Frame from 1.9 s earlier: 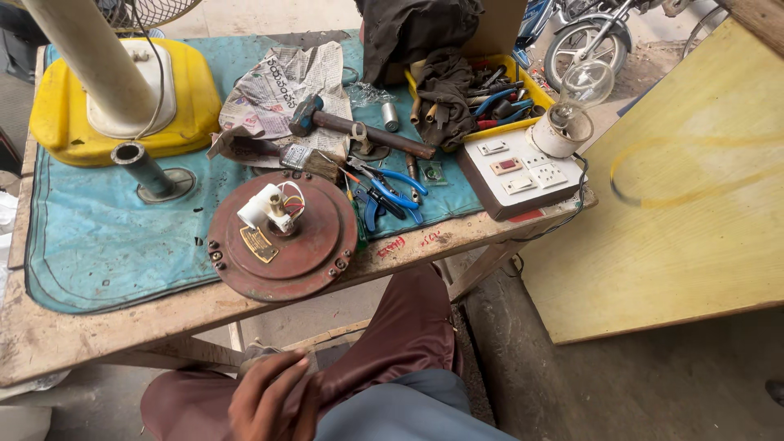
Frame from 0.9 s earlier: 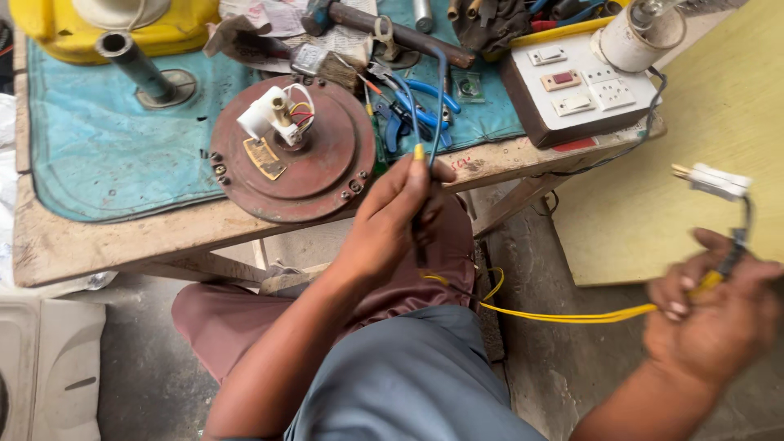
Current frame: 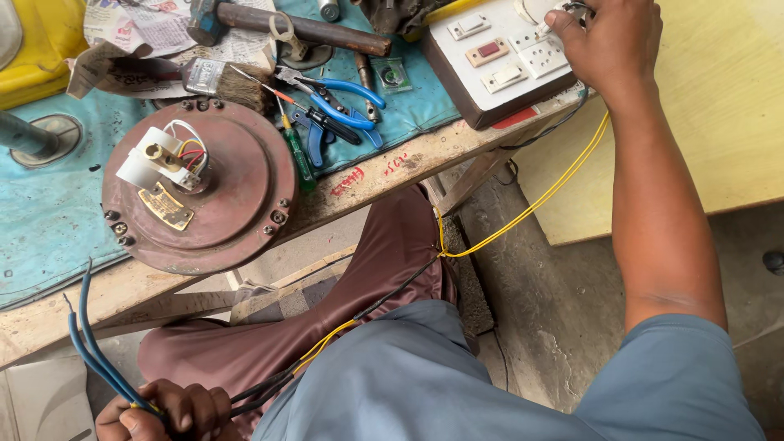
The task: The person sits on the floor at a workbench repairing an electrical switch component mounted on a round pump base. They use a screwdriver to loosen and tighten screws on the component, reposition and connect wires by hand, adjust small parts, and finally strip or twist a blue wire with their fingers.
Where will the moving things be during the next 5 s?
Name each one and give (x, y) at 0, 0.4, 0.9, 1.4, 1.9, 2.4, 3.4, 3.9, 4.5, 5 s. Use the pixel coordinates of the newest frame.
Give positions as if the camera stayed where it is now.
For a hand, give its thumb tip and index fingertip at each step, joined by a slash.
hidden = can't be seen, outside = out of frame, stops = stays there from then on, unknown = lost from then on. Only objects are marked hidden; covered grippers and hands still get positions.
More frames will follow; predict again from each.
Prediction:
yellow test cable with blue leads and white plug: (439, 256) (443, 261) (406, 280) (418, 259) (366, 289) (378, 279) (377, 279) (378, 276) (407, 254) (397, 258)
left hand: (125, 415)/(157, 392) (160, 409)/(187, 387) (254, 347)/(258, 334) (296, 299)/(298, 290) (239, 251)/(227, 229) (245, 248)/(233, 226) (244, 251)/(235, 228) (249, 280)/(268, 255) (240, 315)/(255, 294) (236, 311)/(241, 287)
right hand: (543, 11)/outside (538, 18)/(564, 3) (455, 141)/(474, 105) (347, 276)/(340, 255) (388, 196)/(390, 204) (409, 223)/(408, 223) (402, 227)/(402, 228) (418, 235)/(421, 226) (349, 194)/(339, 169) (368, 171)/(348, 133)

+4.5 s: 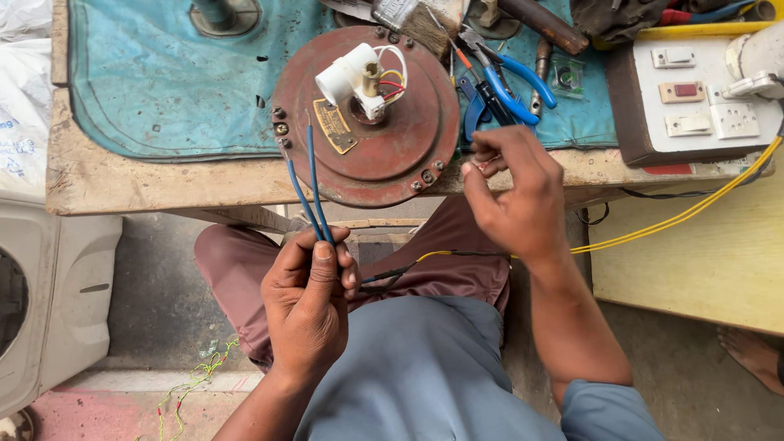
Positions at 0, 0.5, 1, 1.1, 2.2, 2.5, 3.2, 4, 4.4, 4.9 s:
yellow test cable with blue leads and white plug: (502, 255) (495, 256) (501, 253) (502, 255) (490, 259) (489, 259) (487, 263) (490, 270) (505, 270) (507, 270)
green-handled screwdriver: hidden hidden (472, 94) (477, 98) (507, 190) (494, 182) (433, 95) (543, 100) (583, 123) (582, 139)
left hand: (324, 247)/(341, 232) (322, 242)/(331, 221) (304, 254)/(311, 233) (302, 253)/(310, 234) (323, 235)/(331, 222) (325, 229)/(333, 221) (317, 219)/(327, 207) (411, 191)/(414, 170) (453, 185)/(447, 179) (467, 196)/(464, 188)
right hand: (464, 174)/(469, 147) (477, 157)/(478, 113) (479, 152)/(477, 122) (483, 146)/(486, 124) (508, 212)/(505, 182) (496, 200)/(509, 171) (455, 92)/(457, 141) (572, 98)/(553, 150) (620, 127)/(589, 177) (620, 141)/(587, 192)

